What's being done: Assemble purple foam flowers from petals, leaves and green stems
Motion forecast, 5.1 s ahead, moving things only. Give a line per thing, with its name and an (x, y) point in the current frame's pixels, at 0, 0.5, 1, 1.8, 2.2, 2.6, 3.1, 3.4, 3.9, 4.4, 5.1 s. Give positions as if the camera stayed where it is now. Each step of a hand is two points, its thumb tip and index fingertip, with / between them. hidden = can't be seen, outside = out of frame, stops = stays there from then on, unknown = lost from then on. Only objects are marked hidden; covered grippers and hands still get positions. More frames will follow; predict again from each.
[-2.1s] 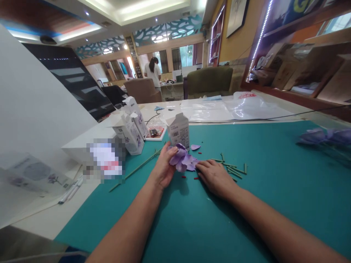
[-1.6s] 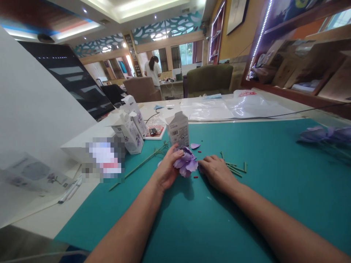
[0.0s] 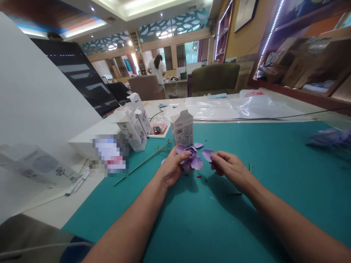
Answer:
large purple foam flower head: (190, 158) (190, 161) (190, 161) (192, 160) (193, 160) (192, 157) (185, 152) (189, 153) (194, 159) (195, 159) (196, 161)
purple foam petal: hidden hidden hidden hidden hidden hidden hidden hidden (215, 152) (210, 154) (207, 160)
left hand: (192, 152)/(190, 147) (192, 152)/(191, 152) (192, 152)/(192, 155) (190, 152)/(192, 154) (192, 152)/(193, 154) (189, 150)/(189, 149) (181, 144)/(182, 145) (185, 148)/(186, 148) (189, 150)/(190, 154) (194, 156)/(192, 152) (196, 157)/(193, 150)
right hand: (209, 154)/(212, 166) (208, 156)/(214, 169) (207, 158)/(214, 171) (206, 159)/(214, 172) (206, 159)/(214, 172) (209, 154)/(210, 168) (194, 164)/(196, 165) (193, 165)/(191, 161) (213, 154)/(214, 148) (211, 153)/(217, 156) (206, 157)/(219, 166)

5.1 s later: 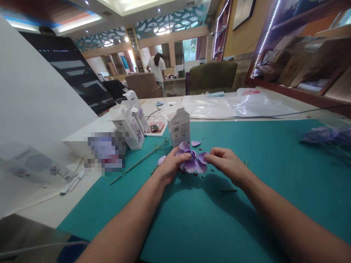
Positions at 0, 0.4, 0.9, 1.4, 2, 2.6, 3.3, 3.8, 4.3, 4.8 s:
large purple foam flower head: (192, 159) (193, 159) (193, 160) (193, 160) (193, 162) (191, 154) (187, 151) (186, 152) (187, 153) (189, 156)
purple foam petal: (196, 143) (196, 143) (196, 143) (196, 143) (196, 143) (196, 143) (196, 143) (199, 147) (203, 152) (209, 158)
left hand: (192, 155)/(189, 148) (193, 155)/(190, 150) (195, 157)/(191, 150) (195, 158)/(192, 151) (195, 160)/(192, 150) (184, 148)/(187, 152) (188, 148)/(180, 140) (186, 149)/(182, 139) (188, 150)/(184, 141) (192, 153)/(188, 148)
right hand: (202, 155)/(214, 163) (203, 156)/(215, 163) (203, 157)/(216, 164) (203, 159)/(215, 165) (202, 161)/(212, 167) (201, 157)/(210, 165) (195, 155)/(198, 166) (199, 144)/(196, 144) (199, 147)/(199, 147) (207, 156)/(209, 157)

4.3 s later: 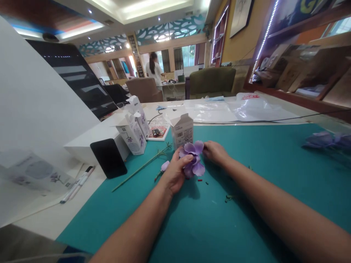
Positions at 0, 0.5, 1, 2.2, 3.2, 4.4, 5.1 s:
purple foam petal: (210, 159) (214, 164) (211, 165) (209, 166) (209, 168) (204, 161) hidden
left hand: (194, 156)/(189, 146) (197, 159)/(193, 154) (198, 158)/(196, 155) (197, 158)/(195, 155) (199, 159)/(198, 154) (189, 154)/(188, 145) (196, 158)/(190, 147)
right hand: (203, 152)/(203, 152) (212, 162)/(214, 162) (211, 163)/(215, 169) (209, 165)/(218, 175) (209, 165)/(217, 174) (205, 158)/(206, 161) (216, 154)/(218, 158)

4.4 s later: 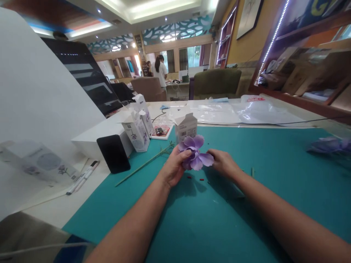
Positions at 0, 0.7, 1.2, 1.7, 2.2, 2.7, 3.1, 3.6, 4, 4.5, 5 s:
large purple foam flower head: (195, 153) (198, 156) (202, 159) (203, 160) (203, 160) (203, 162) (202, 162) (199, 162) (199, 163) (204, 166) (204, 168)
purple foam petal: hidden (219, 156) (214, 159) (214, 160) (214, 162) (213, 163) (212, 163) hidden hidden hidden hidden
left hand: (193, 152)/(191, 144) (199, 157)/(193, 146) (202, 159)/(196, 147) (204, 160)/(197, 147) (204, 161)/(197, 148) (205, 162)/(197, 148) (205, 162)/(198, 150) (204, 162)/(196, 152) (205, 164)/(198, 153) (211, 170)/(203, 155) (210, 172)/(202, 156)
right hand: (207, 158)/(208, 160) (220, 154)/(220, 158) (215, 156)/(220, 165) (215, 157)/(221, 168) (214, 158)/(221, 169) (214, 159)/(221, 169) (213, 159)/(220, 169) (209, 160)/(213, 169) (208, 162)/(213, 170) (216, 155)/(210, 152) (211, 160)/(208, 160)

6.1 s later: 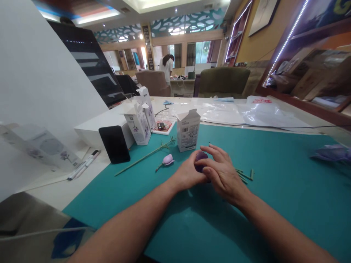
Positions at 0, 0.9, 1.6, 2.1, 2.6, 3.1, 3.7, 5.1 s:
large purple foam flower head: (201, 161) (200, 158) (201, 159) (202, 158) (202, 160) (197, 155) (197, 155) (197, 152)
left hand: (213, 179)/(206, 151) (202, 156)/(202, 151) (203, 157)/(202, 152) (207, 161)/(201, 152) (208, 163)/(200, 150) (201, 155)/(199, 146) (202, 156)/(200, 148) (196, 149)/(198, 151)
right hand: (204, 168)/(196, 166) (200, 173)/(207, 156) (200, 171)/(206, 154) (221, 149)/(216, 147) (214, 153)/(211, 155) (212, 161)/(214, 169) (208, 166)/(215, 175) (210, 161)/(212, 167)

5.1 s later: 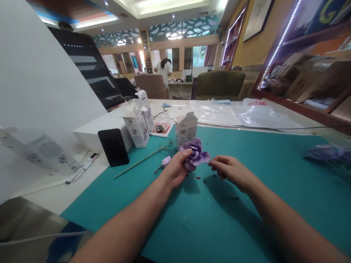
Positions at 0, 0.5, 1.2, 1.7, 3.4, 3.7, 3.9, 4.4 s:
large purple foam flower head: (195, 153) (197, 156) (192, 152) (182, 158) (204, 169) (205, 170) (205, 170) (210, 174)
long green stem: (143, 160) (143, 160) (143, 160) (143, 160) hidden hidden (162, 141) (139, 174)
left hand: (194, 150)/(196, 153) (197, 153)/(197, 156) (190, 145)/(192, 147) (187, 162)/(179, 148) unknown
right hand: (208, 162)/(209, 168) (192, 169)/(195, 177) (208, 155)/(209, 158) (201, 165)/(198, 169) (212, 157)/(205, 159) (211, 157)/(206, 157) (210, 158)/(206, 157) (212, 160)/(208, 163)

